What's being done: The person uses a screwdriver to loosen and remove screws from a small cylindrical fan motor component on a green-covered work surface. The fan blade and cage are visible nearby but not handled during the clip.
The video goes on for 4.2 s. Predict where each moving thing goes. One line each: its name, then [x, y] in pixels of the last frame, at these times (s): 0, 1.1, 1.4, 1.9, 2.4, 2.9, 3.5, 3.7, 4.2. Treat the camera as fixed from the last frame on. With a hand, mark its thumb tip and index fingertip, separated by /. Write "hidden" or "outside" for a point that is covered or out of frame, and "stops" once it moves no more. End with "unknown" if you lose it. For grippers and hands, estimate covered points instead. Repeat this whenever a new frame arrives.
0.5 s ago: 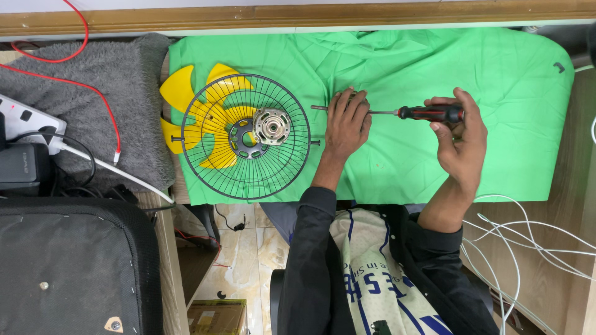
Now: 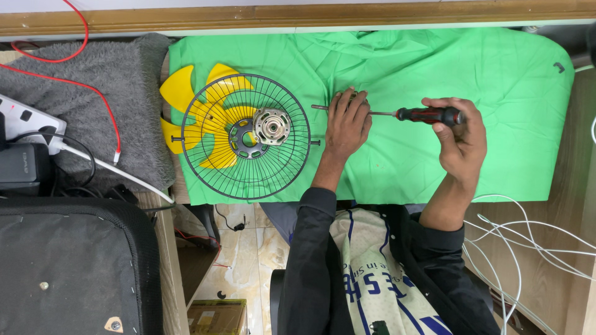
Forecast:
right hand: [433, 122]/[451, 99] [428, 127]/[456, 98] [422, 112]/[458, 87] [429, 110]/[457, 91] [425, 111]/[452, 92] [435, 108]/[457, 92] [437, 102]/[455, 89] [431, 125]/[446, 105] [427, 130]/[453, 104]

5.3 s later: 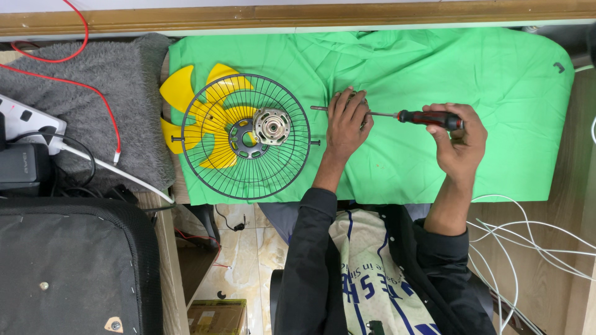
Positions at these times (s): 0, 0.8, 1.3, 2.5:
right hand: [425, 123]/[445, 103] [418, 127]/[446, 104] [421, 126]/[449, 101] [424, 112]/[455, 88]

